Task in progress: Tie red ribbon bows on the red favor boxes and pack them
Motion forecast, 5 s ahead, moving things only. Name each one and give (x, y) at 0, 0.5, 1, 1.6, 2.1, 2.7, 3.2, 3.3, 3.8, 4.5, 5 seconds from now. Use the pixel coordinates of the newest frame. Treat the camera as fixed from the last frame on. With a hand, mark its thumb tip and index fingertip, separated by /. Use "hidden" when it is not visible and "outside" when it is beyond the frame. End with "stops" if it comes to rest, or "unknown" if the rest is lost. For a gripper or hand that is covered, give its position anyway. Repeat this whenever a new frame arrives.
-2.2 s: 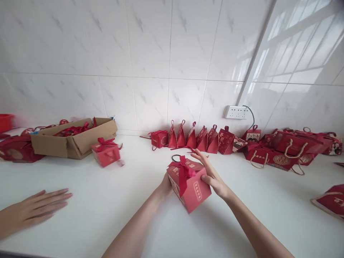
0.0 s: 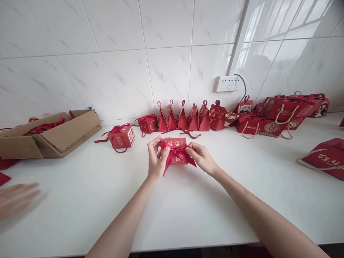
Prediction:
left hand: (168, 146)/(162, 141) (166, 147)/(163, 150) (165, 148)/(163, 146) (164, 146)/(163, 147) (161, 147)/(158, 156) (165, 143)/(159, 157) (161, 148)/(161, 157) (160, 147)/(161, 156) (162, 147)/(161, 156) (178, 156)/(181, 155) (178, 156)/(181, 155)
right hand: (185, 147)/(191, 155) (185, 148)/(192, 155) (186, 148)/(193, 154) (184, 151)/(190, 156) (187, 145)/(193, 154) (186, 149)/(193, 155) (187, 148)/(193, 154) (187, 149)/(191, 154) (180, 169)/(185, 136) (181, 165)/(183, 138) (181, 165)/(183, 138)

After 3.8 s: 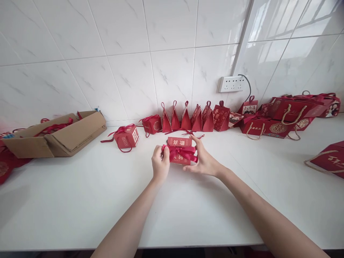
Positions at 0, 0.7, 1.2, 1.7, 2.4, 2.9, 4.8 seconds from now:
red favor box with ribbon bow: (180, 151) (182, 151) (182, 151) (184, 148) (183, 149) (185, 148) outside
left hand: (166, 147)/(165, 156) (182, 156)/(185, 156) (182, 156)/(184, 155) (184, 158)/(187, 157) stops

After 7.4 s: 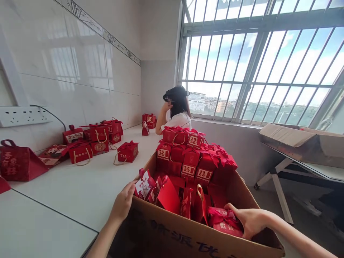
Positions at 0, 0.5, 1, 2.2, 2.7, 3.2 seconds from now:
red favor box with ribbon bow: (226, 223) (224, 185) (183, 136) (211, 142) stops
right hand: (244, 247)/(222, 210) (234, 186)/(218, 171) (187, 134)/(190, 126) (215, 141)/(214, 134) (210, 140)/(216, 132) (199, 140)/(201, 132)

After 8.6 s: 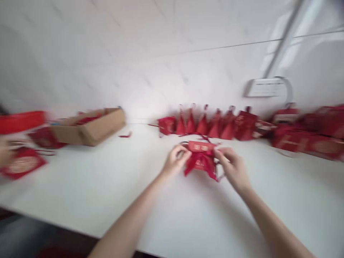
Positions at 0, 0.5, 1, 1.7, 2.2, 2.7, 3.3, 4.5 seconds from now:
red favor box with red cord handle: (201, 157) (206, 159) (203, 159) (203, 160) (201, 162) (203, 163) (255, 180) hidden
right hand: (221, 151)/(218, 159) (221, 148)/(219, 158) (218, 150)/(221, 162) (219, 150)/(219, 162) (214, 152)/(216, 158) (205, 169)/(211, 149) (260, 188)/(232, 175) unknown

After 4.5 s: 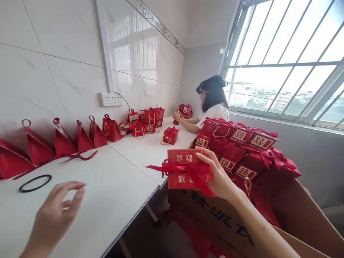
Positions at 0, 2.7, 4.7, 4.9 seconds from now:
red favor box with red cord handle: (185, 170) (279, 143) hidden hidden
left hand: (96, 184)/(97, 182) (180, 167)/(184, 167) (123, 175)/(120, 183) (123, 176)/(121, 182)
right hand: (193, 176)/(194, 153) (282, 145)/(286, 144) (141, 134)/(144, 132) (133, 133)/(142, 128)

